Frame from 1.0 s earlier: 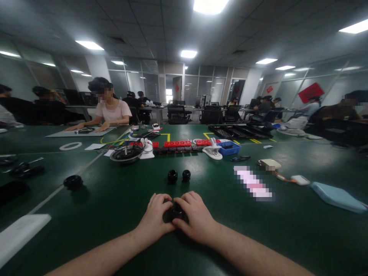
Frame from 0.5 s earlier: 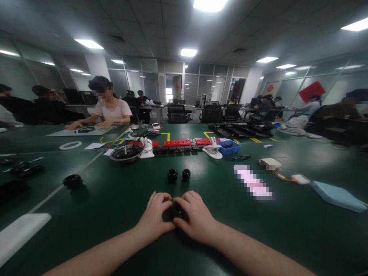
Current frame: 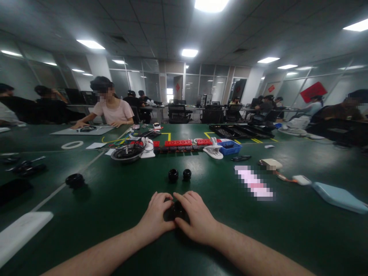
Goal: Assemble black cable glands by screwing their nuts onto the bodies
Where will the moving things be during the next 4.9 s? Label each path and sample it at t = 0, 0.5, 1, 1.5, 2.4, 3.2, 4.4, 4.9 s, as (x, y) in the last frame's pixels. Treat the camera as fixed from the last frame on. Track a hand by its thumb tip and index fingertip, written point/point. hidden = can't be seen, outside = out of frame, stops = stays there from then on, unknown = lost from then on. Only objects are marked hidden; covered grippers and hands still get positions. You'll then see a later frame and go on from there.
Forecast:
left hand: (176, 222)/(177, 207) (179, 222)/(176, 207) (178, 221)/(177, 206) (178, 222)/(176, 208) (174, 215)/(172, 204) (174, 217)/(174, 205) (178, 226)/(180, 213) (180, 225)/(179, 213)
right hand: (179, 221)/(173, 195) (170, 230)/(167, 197) (168, 239)/(163, 208) (170, 241)/(164, 213) (178, 219)/(173, 199) (174, 217)/(176, 195) (176, 222)/(175, 204) (176, 223)/(178, 209)

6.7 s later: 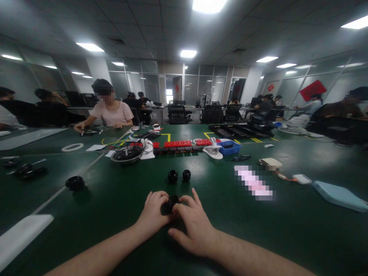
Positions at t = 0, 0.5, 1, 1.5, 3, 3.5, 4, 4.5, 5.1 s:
black cable gland with nut: (171, 205) (172, 206) (175, 212) (175, 213) (174, 214) (173, 216) (170, 217) (170, 210) (170, 208)
left hand: (175, 213)/(171, 207) (175, 216)/(173, 203) (176, 223)/(176, 211) (176, 224)/(179, 212) (177, 223)/(178, 211) (179, 225)/(178, 212) (178, 224)/(178, 210) (174, 216)/(173, 208) (177, 214)/(173, 206)
right hand: (171, 233)/(173, 218) (176, 217)/(176, 204) (173, 221)/(175, 203) (176, 221)/(175, 205) (177, 222)/(174, 202) (169, 232)/(167, 201) (166, 247)/(162, 218) (169, 239)/(164, 205) (174, 225)/(170, 200)

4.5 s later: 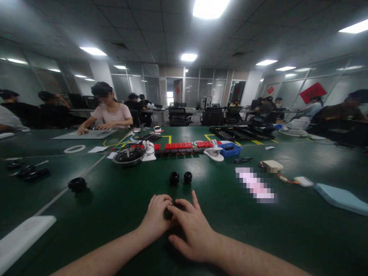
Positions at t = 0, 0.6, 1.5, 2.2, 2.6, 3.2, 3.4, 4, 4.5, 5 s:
black cable gland with nut: (172, 212) (172, 209) (175, 215) (176, 218) (177, 217) (177, 217) (176, 218) (173, 219) (173, 211) (172, 210)
left hand: (175, 218)/(174, 210) (179, 216)/(174, 207) (179, 224)/(178, 211) (181, 231)/(182, 214) (180, 230)/(181, 215) (179, 230)/(182, 214) (180, 231)/(181, 215) (180, 229)/(180, 212) (175, 221)/(177, 210) (178, 216)/(175, 207)
right hand: (172, 241)/(166, 207) (176, 227)/(172, 202) (173, 227)/(173, 205) (175, 229)/(175, 212) (176, 226)/(175, 207) (177, 226)/(175, 206) (176, 228)/(173, 204) (170, 246)/(166, 215) (169, 247)/(164, 217) (174, 229)/(171, 203)

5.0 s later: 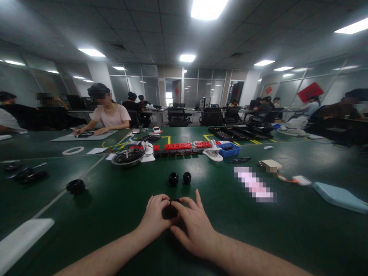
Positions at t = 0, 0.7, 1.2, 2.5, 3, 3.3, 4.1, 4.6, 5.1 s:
black cable gland with nut: (171, 211) (174, 212) (175, 217) (175, 217) (174, 219) (174, 219) (171, 211) stops
left hand: (177, 217)/(174, 208) (177, 222)/(174, 211) (178, 227)/(178, 215) (178, 226)/(179, 215) (180, 228)/(178, 215) (179, 228)/(176, 214) (175, 219)/(173, 211) (178, 217)/(174, 210) (177, 221)/(173, 212)
right hand: (174, 230)/(170, 204) (176, 219)/(176, 200) (174, 226)/(174, 204) (177, 226)/(173, 205) (172, 233)/(169, 206) (171, 237)/(167, 210) (172, 242)/(166, 213) (177, 226)/(173, 202) (174, 223)/(175, 201)

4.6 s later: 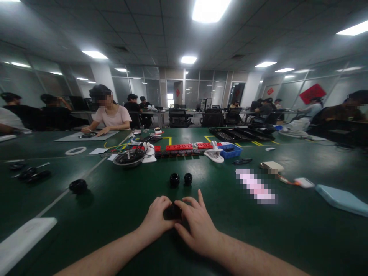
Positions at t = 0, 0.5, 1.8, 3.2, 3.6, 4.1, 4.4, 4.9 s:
left hand: (179, 218)/(175, 211) (178, 222)/(174, 213) (178, 228)/(178, 217) (179, 228)/(178, 217) (180, 229)/(178, 215) (182, 229)/(178, 215) (179, 228)/(177, 214) (178, 223)/(177, 212)
right hand: (178, 227)/(174, 203) (176, 224)/(176, 202) (178, 226)/(177, 206) (179, 226)/(177, 208) (177, 229)/(176, 202) (171, 231)/(172, 205) (169, 245)/(166, 216) (169, 247)/(165, 212)

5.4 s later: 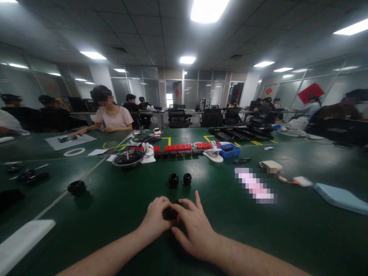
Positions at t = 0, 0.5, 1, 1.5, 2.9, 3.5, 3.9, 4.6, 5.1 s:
left hand: (177, 219)/(174, 212) (176, 222)/(173, 214) (180, 225)/(177, 213) (181, 231)/(179, 217) (181, 229)/(178, 218) (181, 227)/(178, 217) (180, 229)/(179, 214) (175, 221)/(175, 212) (178, 217)/(173, 211)
right hand: (175, 230)/(170, 207) (175, 223)/(176, 201) (174, 221)/(174, 206) (177, 226)/(174, 209) (178, 224)/(177, 210) (176, 227)/(173, 203) (170, 232)/(168, 206) (170, 248)/(164, 220) (175, 233)/(171, 209)

